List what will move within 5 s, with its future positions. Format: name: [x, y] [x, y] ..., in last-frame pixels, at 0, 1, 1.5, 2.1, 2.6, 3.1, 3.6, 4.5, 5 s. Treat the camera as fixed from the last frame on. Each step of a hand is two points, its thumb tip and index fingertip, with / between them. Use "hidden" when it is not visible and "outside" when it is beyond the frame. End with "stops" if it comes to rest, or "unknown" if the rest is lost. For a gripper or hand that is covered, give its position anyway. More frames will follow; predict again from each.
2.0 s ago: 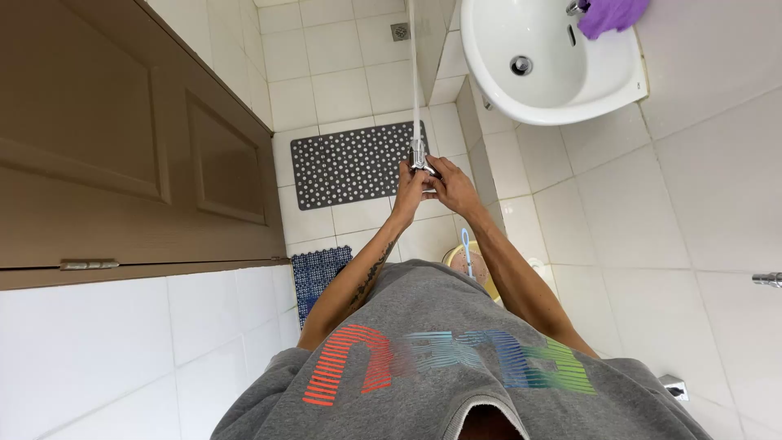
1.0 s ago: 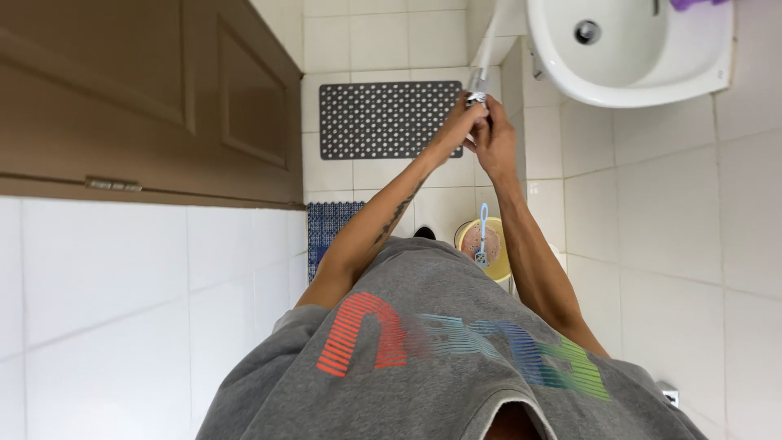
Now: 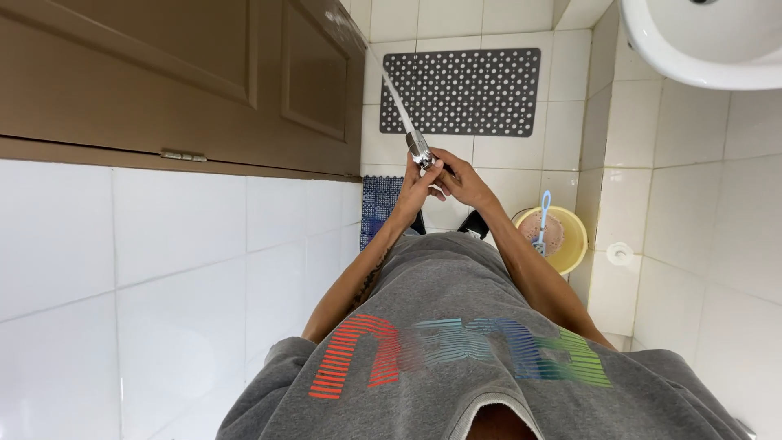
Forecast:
chrome handheld bidet sprayer: [419, 152] [411, 152] [419, 151] [410, 157] [411, 164] [413, 169] [426, 197] [413, 283] [403, 280]
left hand: [440, 161]/[430, 149] [426, 157]/[425, 160] [438, 167]/[427, 144] [430, 169]/[420, 151] [430, 176]/[421, 161] [429, 179]/[422, 168] [433, 199]/[443, 207] [418, 281]/[427, 288] [410, 284]/[419, 286]
right hand: [434, 169]/[426, 149] [426, 168]/[419, 150] [433, 174]/[428, 146] [431, 178]/[420, 154] [430, 183]/[420, 161] [433, 189]/[420, 166] [444, 214]/[435, 199] [427, 293]/[421, 283] [420, 288]/[411, 279]

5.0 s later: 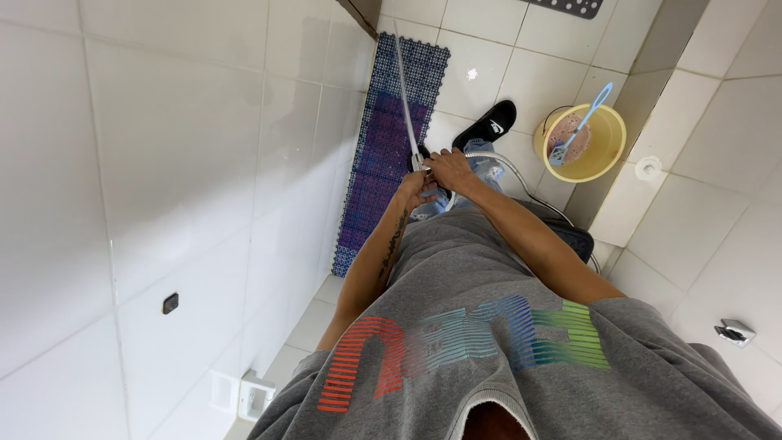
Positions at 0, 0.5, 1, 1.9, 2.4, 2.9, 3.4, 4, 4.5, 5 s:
chrome handheld bidet sprayer: [419, 165] [419, 147] [420, 161] [450, 140] [456, 127] [492, 99] [482, 114] [440, 157] [453, 143] [477, 143]
left hand: [427, 170]/[436, 174] [425, 160]/[428, 153] [433, 169]/[437, 168] [452, 154]/[443, 146] [464, 141]/[460, 145] [501, 118]/[491, 121] [492, 132]/[486, 137] [437, 169]/[436, 175] [451, 157]/[447, 159] [474, 160]/[472, 157]
right hand: [437, 177]/[428, 165] [434, 162]/[430, 146] [439, 176]/[429, 161] [457, 156]/[458, 138] [466, 147]/[465, 131] [501, 120]/[503, 102] [488, 134]/[489, 119] [430, 174]/[440, 167] [447, 157]/[458, 148] [471, 157]/[480, 148]

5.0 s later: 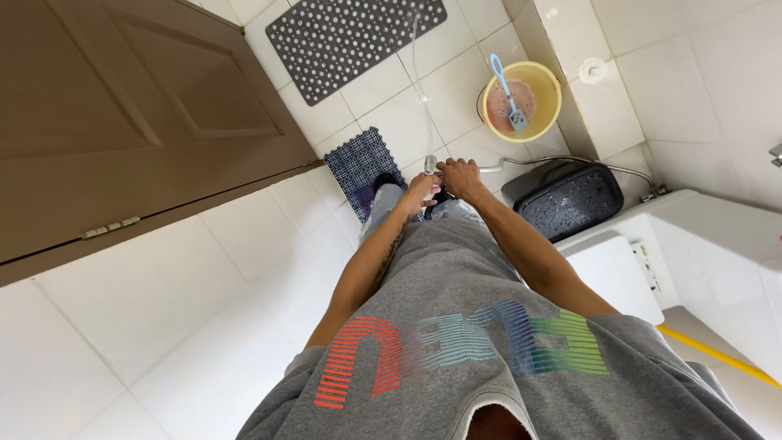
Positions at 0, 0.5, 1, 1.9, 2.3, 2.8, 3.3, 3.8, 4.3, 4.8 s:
chrome handheld bidet sprayer: [431, 166] [423, 138] [385, 98] [373, 69] [388, 50] [401, 51] [393, 43] [379, 48] [349, 75] [328, 99]
left hand: [439, 180]/[439, 177] [427, 144]/[432, 149] [392, 104]/[395, 111] [385, 82]/[384, 80] [394, 64]/[392, 65] outside outside [317, 48]/[334, 14] [362, 81]/[363, 80] [341, 103]/[345, 103]
right hand: [436, 179]/[438, 167] [430, 153]/[430, 138] [389, 113]/[393, 98] [381, 82]/[376, 63] [397, 61]/[393, 42] [416, 59]/[409, 41] [404, 53]/[402, 34] [387, 57]/[382, 36] [365, 91]/[355, 71] [344, 110]/[333, 91]

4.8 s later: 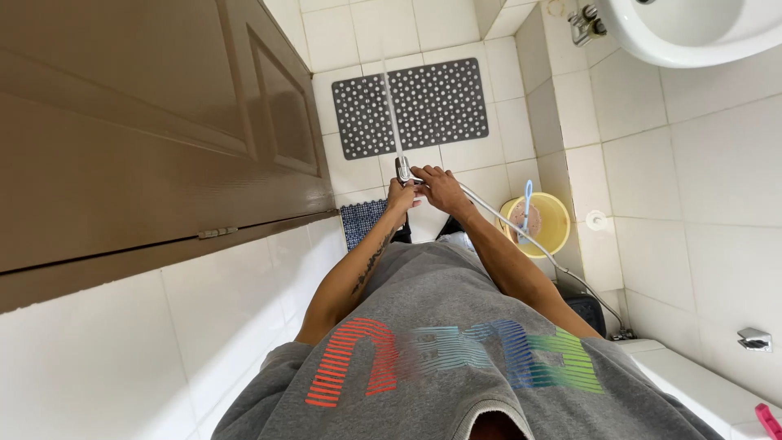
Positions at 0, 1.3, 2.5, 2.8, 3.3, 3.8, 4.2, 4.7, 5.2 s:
chrome handheld bidet sprayer: [404, 172] [413, 169] [434, 168] [454, 156] [461, 154] [460, 163] [473, 158] [456, 174] [443, 186]
left hand: [412, 179]/[413, 179] [424, 178]/[425, 178] [445, 181]/[435, 175] [462, 170]/[453, 159] [474, 167]/[460, 157] [470, 174]/[452, 164] [477, 173]/[466, 157] [468, 187]/[451, 172] [453, 201]/[441, 185]
right hand: [419, 187]/[414, 169] [428, 180]/[424, 165] [455, 183]/[443, 165] [472, 174]/[463, 151] [484, 165]/[472, 147] [478, 176]/[469, 159] [484, 174]/[483, 152] [473, 185]/[467, 165] [463, 196]/[450, 181]

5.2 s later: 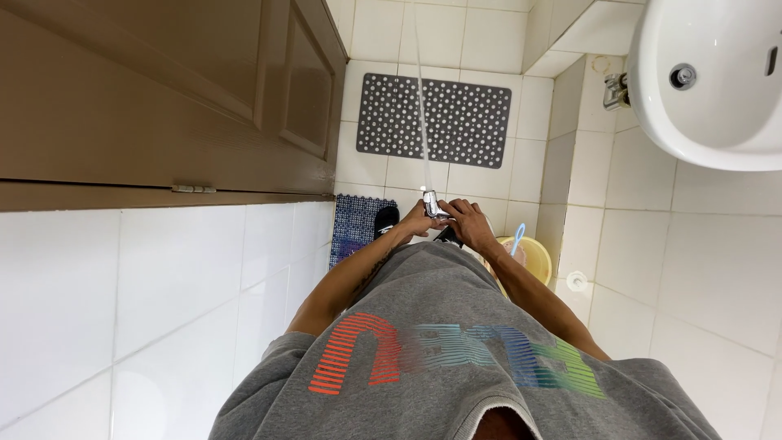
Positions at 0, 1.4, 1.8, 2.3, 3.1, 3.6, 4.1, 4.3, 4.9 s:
chrome handheld bidet sprayer: [433, 205] [454, 144] [464, 145] [446, 141] [446, 164] [435, 159] [424, 162] [429, 166] [427, 179]
left hand: [438, 222]/[432, 203] [454, 161]/[447, 149] [463, 159]/[464, 155] [445, 158]/[444, 145] [443, 178]/[446, 166] [432, 174]/[430, 160] [422, 177]/[420, 161] [428, 180]/[425, 169] [440, 189]/[437, 183]
right hand: [448, 221]/[440, 203] [461, 166]/[464, 144] [472, 164]/[473, 144] [452, 163]/[454, 146] [444, 188]/[449, 173] [433, 181]/[439, 162] [419, 185]/[431, 166] [415, 190]/[432, 174] [438, 203]/[435, 191]

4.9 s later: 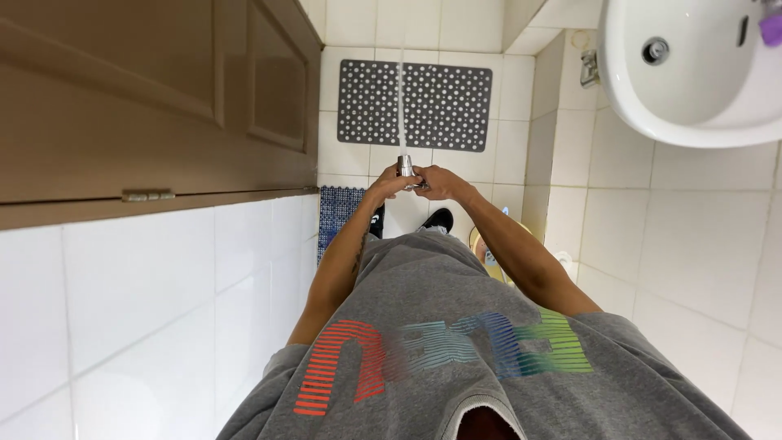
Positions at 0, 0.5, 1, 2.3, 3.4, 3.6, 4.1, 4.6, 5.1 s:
chrome handheld bidet sprayer: [406, 170] [384, 176] [415, 180] [407, 183] [429, 192] [433, 191] [447, 186] [451, 181] [456, 186]
left hand: [418, 180]/[416, 173] [401, 187]/[392, 186] [437, 196]/[423, 173] [419, 207]/[424, 192] [430, 219]/[438, 212] [433, 217]/[445, 204] [445, 212]/[460, 194] [453, 204]/[453, 203] [461, 208]/[461, 211]
right hand: [418, 194]/[415, 182] [393, 200]/[393, 191] [423, 204]/[422, 193] [409, 211]/[417, 208] [419, 215]/[427, 203] [424, 208]/[433, 204] [438, 201]/[446, 198] [438, 205]/[443, 202] [443, 212]/[450, 214]

